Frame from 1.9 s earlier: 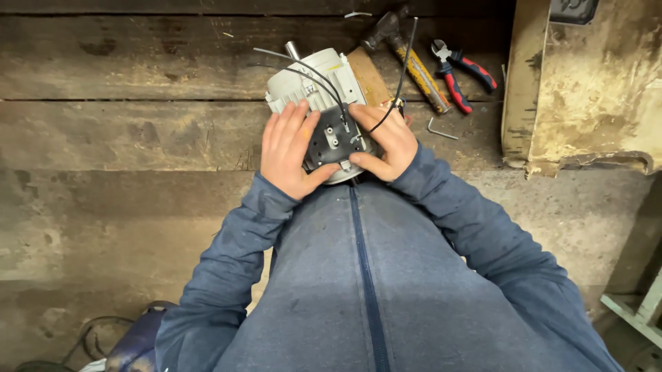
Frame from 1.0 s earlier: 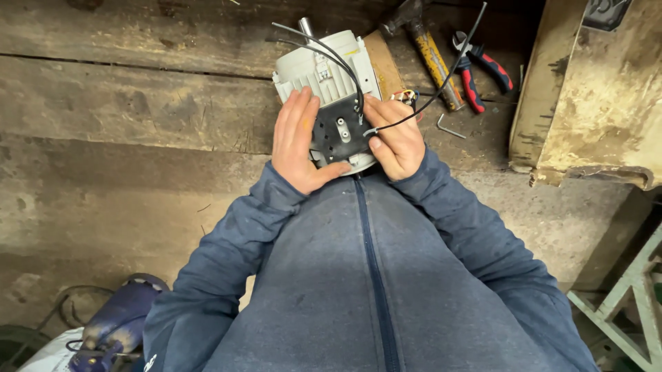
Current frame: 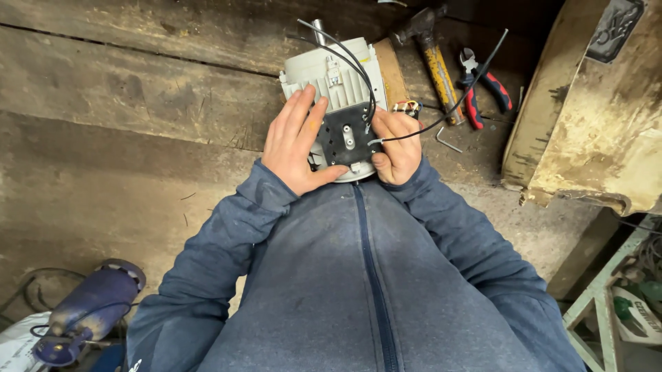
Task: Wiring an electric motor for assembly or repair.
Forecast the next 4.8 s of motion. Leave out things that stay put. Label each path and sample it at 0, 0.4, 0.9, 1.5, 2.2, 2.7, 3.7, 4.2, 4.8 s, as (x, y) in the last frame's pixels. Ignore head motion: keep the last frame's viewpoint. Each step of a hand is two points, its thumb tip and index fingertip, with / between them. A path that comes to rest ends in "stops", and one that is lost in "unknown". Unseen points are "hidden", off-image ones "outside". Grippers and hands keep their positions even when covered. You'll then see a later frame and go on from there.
black terminal block with colored wires: (409, 109) (409, 109) (409, 109) (409, 109) (409, 109) (409, 109) (401, 127) (439, 183) (413, 199)
left hand: (341, 170)/(321, 99) (343, 170)/(325, 100) (342, 170)/(324, 101) (344, 167)/(329, 107) (344, 167)/(327, 110) (339, 161)/(325, 101) (339, 173)/(321, 110) (370, 205)/(376, 178) (396, 202)/(413, 175)
right hand: (373, 154)/(375, 117) (368, 161)/(376, 115) (374, 159)/(376, 111) (372, 158)/(379, 109) (413, 156)/(429, 108) (617, 127)/(643, 108) (391, 140)/(412, 107) (421, 204)/(456, 151) (399, 219)/(433, 165)

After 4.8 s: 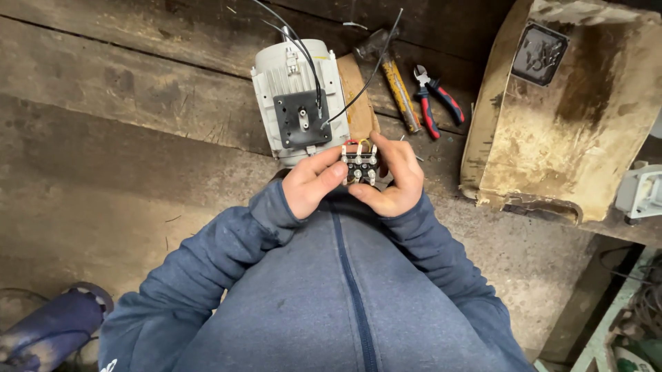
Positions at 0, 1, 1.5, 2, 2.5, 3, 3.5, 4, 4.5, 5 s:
black terminal block with colored wires: (360, 165) (349, 176) (385, 189) (422, 179) (427, 170) (441, 133) (446, 161) (406, 168) (369, 166) (365, 156)
left hand: (343, 166)/(362, 147) (337, 159)/(355, 167) (383, 179)/(375, 180) (430, 200)/(448, 160) (434, 181)/(458, 147) (441, 153)/(437, 111) (439, 169)/(443, 140) (396, 144)/(424, 144) (381, 176)/(376, 138) (372, 165)/(372, 130)
right hand: (350, 187)/(378, 136) (365, 178)/(373, 170) (393, 196)/(406, 150) (439, 169)/(425, 155) (428, 153)/(410, 144) (517, 189)/(500, 183) (574, 137)/(591, 114) (435, 180)/(444, 155) (386, 165)/(391, 152) (384, 158)/(388, 148)

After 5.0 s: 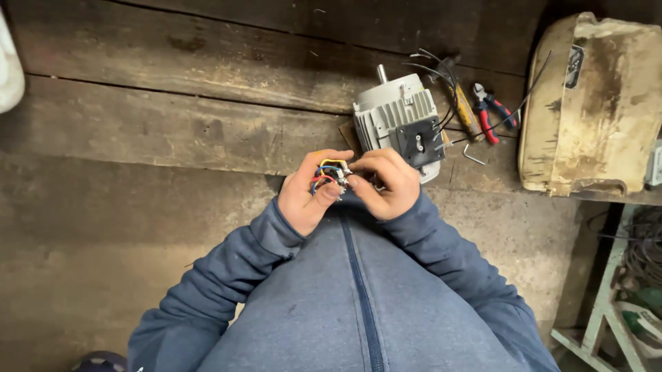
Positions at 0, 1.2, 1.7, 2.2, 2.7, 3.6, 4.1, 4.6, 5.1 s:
black terminal block with colored wires: (333, 178) (326, 169) (316, 168) (298, 175) (309, 170) (335, 161) (330, 155) (340, 162) (384, 172)
left hand: (338, 187)/(339, 152) (331, 174)/(333, 147) (314, 168)/(322, 146) (273, 159)/(307, 153) (285, 151)/(315, 151) (316, 137)/(344, 143) (310, 132)/(340, 136) (326, 137)/(351, 146) (376, 138)/(391, 158)
right hand: (354, 179)/(357, 169) (354, 176)/(347, 159) (342, 170)/(339, 155) (313, 172)/(317, 163) (327, 171)/(334, 160) (353, 168)/(351, 155) (348, 159)/(349, 150) (355, 167)/(369, 160) (397, 192)/(412, 179)

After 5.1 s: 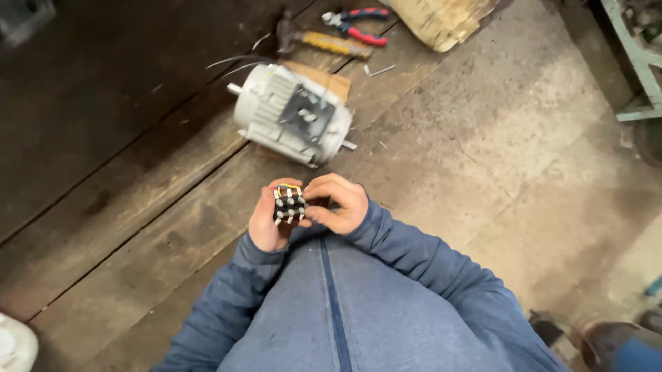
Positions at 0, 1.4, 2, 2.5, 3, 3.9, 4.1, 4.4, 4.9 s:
black terminal block with colored wires: (290, 205) outside outside outside outside outside stops
left hand: (262, 187)/(295, 182) outside outside outside outside outside outside outside outside
right hand: (309, 212)/(308, 194) outside outside outside outside outside outside outside outside

